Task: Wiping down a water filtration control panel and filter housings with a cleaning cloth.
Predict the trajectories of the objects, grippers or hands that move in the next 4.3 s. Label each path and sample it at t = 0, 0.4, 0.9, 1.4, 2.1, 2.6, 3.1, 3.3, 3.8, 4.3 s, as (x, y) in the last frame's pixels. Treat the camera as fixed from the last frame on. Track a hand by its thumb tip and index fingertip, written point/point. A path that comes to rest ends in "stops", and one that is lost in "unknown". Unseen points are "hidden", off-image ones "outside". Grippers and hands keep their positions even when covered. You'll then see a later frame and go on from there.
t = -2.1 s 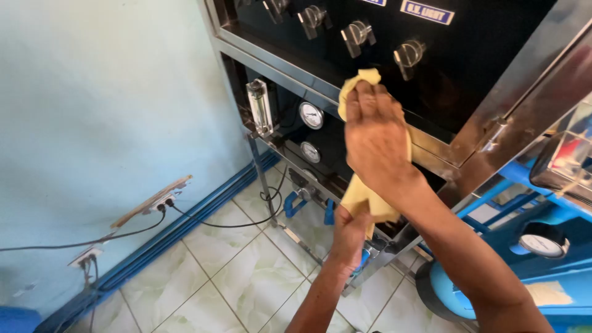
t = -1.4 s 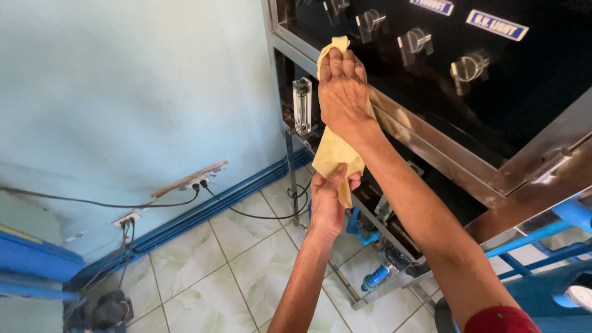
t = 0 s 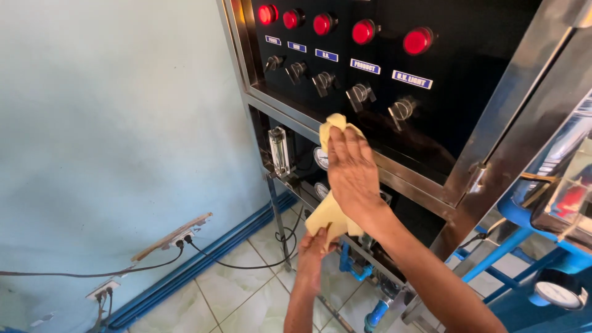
yellow cleaning cloth: (333, 196) (315, 266) (308, 282) (351, 270) (373, 238) (349, 217) (333, 201) (352, 216) (326, 202) (356, 213)
left hand: (322, 229)/(330, 225) (296, 245)/(298, 237) (313, 262)/(308, 243) (318, 271)/(324, 265) (366, 248)/(368, 244) (372, 228)/(370, 231) (355, 198)/(357, 195) (365, 216)/(364, 211) (357, 212)/(354, 204) (374, 215)/(377, 204)
right hand: (338, 165)/(336, 138) (339, 243)/(331, 221) (318, 259)/(315, 255) (359, 230)/(349, 216) (360, 263)/(335, 257) (368, 264)/(351, 258) (354, 266)/(343, 253) (358, 268)/(341, 257) (350, 277)/(343, 270) (357, 283)/(346, 272)

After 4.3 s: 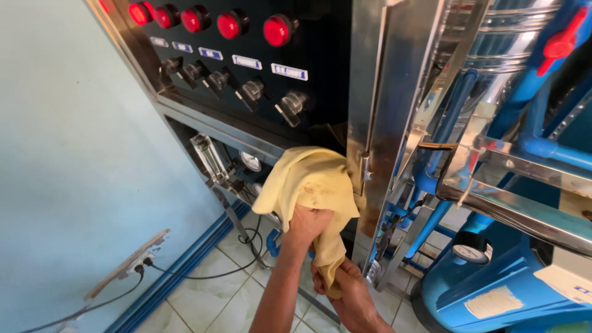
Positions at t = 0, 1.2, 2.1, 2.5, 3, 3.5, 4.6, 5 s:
yellow cleaning cloth: (316, 194) (265, 173) (228, 152) (189, 130) (166, 106) (132, 118) (252, 238) (281, 245)
left hand: (333, 195)/(335, 182) (265, 126)/(280, 140) (227, 132)/(228, 116) (188, 111)/(188, 106) (178, 92)/(172, 89) (157, 126)/(155, 130) (243, 253)/(260, 245) (279, 267)/(294, 262)
right hand: (326, 264)/(315, 255) (295, 233)/(280, 216) (244, 228)/(235, 222) (234, 232)/(222, 230) (234, 232)/(223, 231) (245, 236)/(234, 233) (246, 222)/(241, 212) (250, 238)/(258, 215)

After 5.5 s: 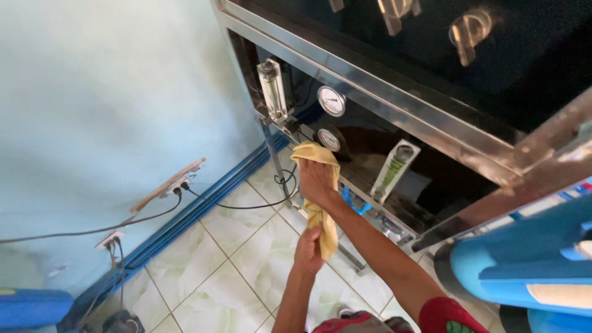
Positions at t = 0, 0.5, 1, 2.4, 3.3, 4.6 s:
yellow cleaning cloth: (320, 199) (360, 227) (417, 256) (441, 296) (436, 282) outside
left hand: (318, 224)/(325, 214) (350, 259)/(351, 246) (391, 288)/(395, 277) (397, 321)/(403, 311) (400, 307)/(403, 296) (555, 287)/(563, 270)
right hand: (304, 176)/(300, 152) (365, 224)/(361, 202) (426, 262)/(433, 244) (461, 287)/(478, 281) (467, 283)/(485, 272) outside

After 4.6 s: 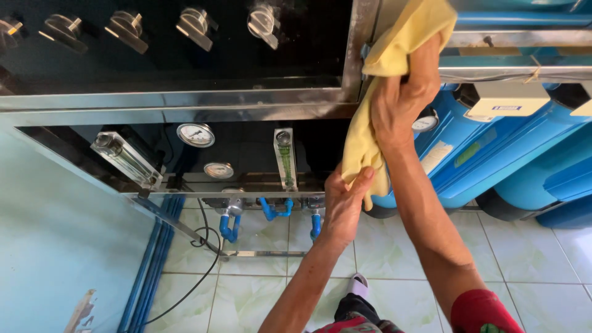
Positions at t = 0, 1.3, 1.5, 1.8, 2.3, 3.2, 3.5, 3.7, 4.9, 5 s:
yellow cleaning cloth: (379, 88) (344, 169) (293, 207) (243, 225) (184, 264) (203, 246) (261, 229) (292, 219) (389, 177) (403, 165)
left hand: (372, 171)/(373, 156) (302, 209)/(304, 197) (236, 223)/(237, 207) (178, 240)/(191, 237) (141, 274)/(151, 253) (167, 258)/(165, 245) (239, 226)/(232, 214) (276, 219)/(274, 211) (402, 177)/(388, 158) (419, 165)/(399, 144)
right hand: (397, 43)/(409, 23) (360, 158)/(351, 145) (318, 185)/(315, 174) (268, 205)/(257, 197) (222, 248)/(202, 244) (232, 233)/(218, 214) (284, 224)/(281, 200) (314, 224)/(314, 198) (399, 167)/(395, 153) (414, 153)/(408, 137)

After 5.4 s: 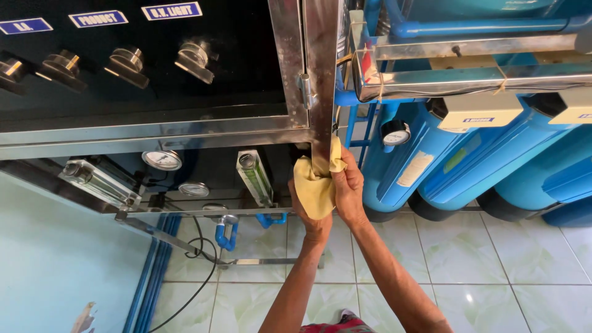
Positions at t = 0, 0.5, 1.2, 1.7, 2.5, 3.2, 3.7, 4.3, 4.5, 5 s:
yellow cleaning cloth: (317, 185) (316, 205) (359, 249) (420, 242) outside outside outside outside outside hidden
left hand: (329, 186)/(310, 172) (319, 205)/(306, 191) (358, 230)/(343, 208) (427, 250)/(416, 221) (438, 286)/(437, 280) outside outside outside outside unknown
right hand: (332, 165)/(330, 146) (325, 200)/(326, 186) (375, 241)/(374, 240) (439, 243)/(433, 246) outside outside outside outside outside unknown

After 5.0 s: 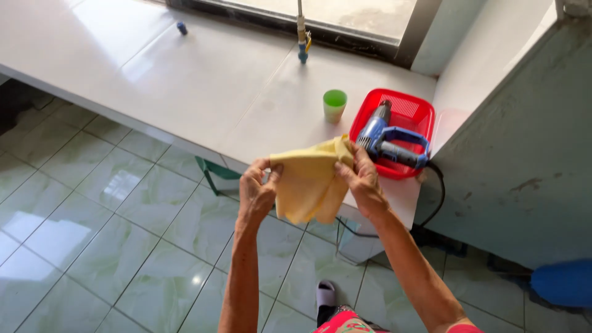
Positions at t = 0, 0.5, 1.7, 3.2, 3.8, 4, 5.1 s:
yellow cleaning cloth: (310, 180) (299, 163) (321, 155) (244, 126) (251, 109) (255, 103) (261, 124)
left hand: (280, 163)/(281, 159) (276, 183)/(275, 183) (313, 171)/(319, 158) (238, 138)/(242, 130) (249, 118)/(249, 113) (255, 110)/(256, 105) (252, 133)/(256, 128)
right hand: (336, 164)/(337, 144) (317, 183)/(327, 167) (318, 168)/(321, 158) (248, 140)/(247, 129) (255, 117)/(254, 113) (260, 107)/(259, 104) (258, 136)/(260, 129)

